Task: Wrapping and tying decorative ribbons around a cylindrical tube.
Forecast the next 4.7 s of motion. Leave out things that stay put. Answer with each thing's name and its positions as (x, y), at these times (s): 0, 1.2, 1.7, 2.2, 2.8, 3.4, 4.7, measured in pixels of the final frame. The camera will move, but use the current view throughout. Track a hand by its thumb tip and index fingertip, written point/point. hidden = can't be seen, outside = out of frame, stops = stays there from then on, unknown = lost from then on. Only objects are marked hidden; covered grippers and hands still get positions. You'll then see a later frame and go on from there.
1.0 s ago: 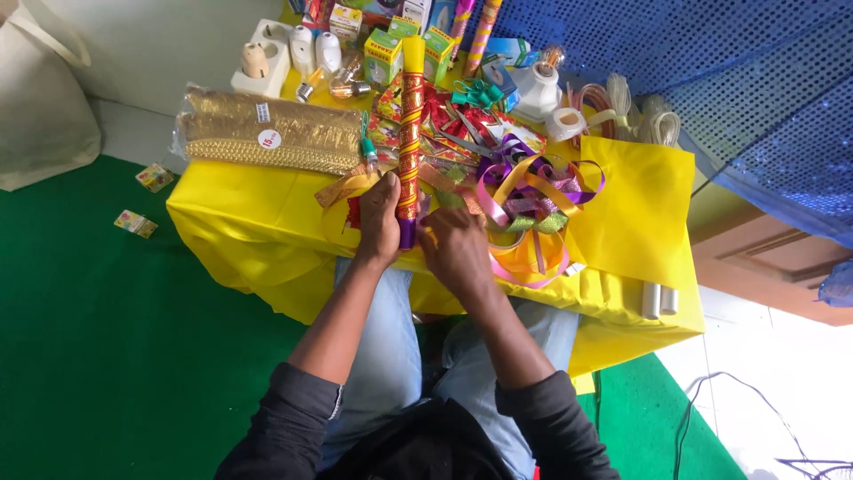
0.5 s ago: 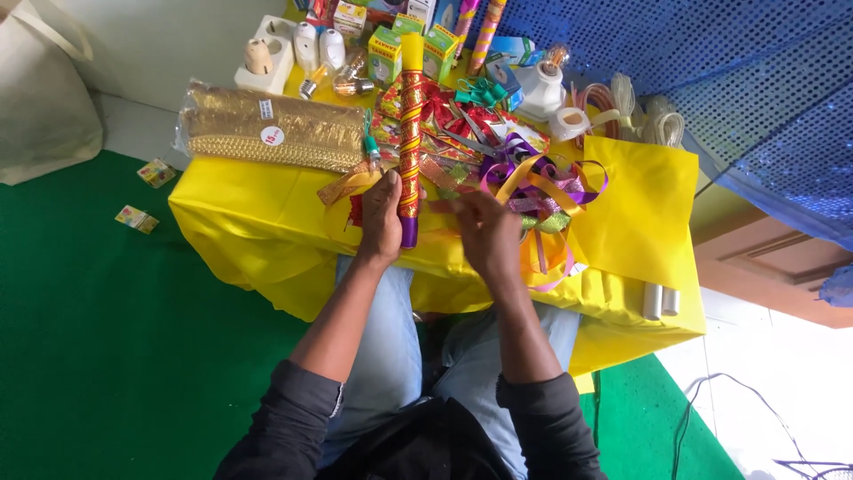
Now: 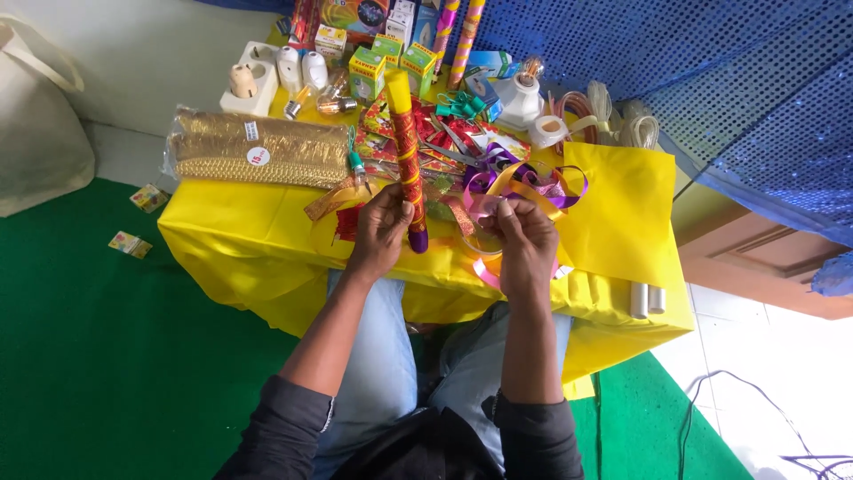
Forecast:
red and gold tube with yellow and purple ends: (408, 160) (427, 162) (452, 175) (467, 180) (476, 189) (466, 183) (380, 141)
pink ribbon: (475, 209) (478, 217) (493, 207) (504, 212) (503, 205) (489, 197) (437, 194)
left hand: (409, 204)/(418, 191) (417, 159)/(439, 140) (463, 177)/(458, 151) (485, 193)/(482, 157) (499, 224)/(499, 155) (446, 165)/(478, 137) (360, 142)/(370, 131)
right hand: (502, 202)/(497, 204) (502, 214)/(497, 215) (515, 207)/(510, 207) (531, 211)/(527, 213) (524, 202)/(520, 195) (517, 206)/(516, 195) (448, 224)/(445, 211)

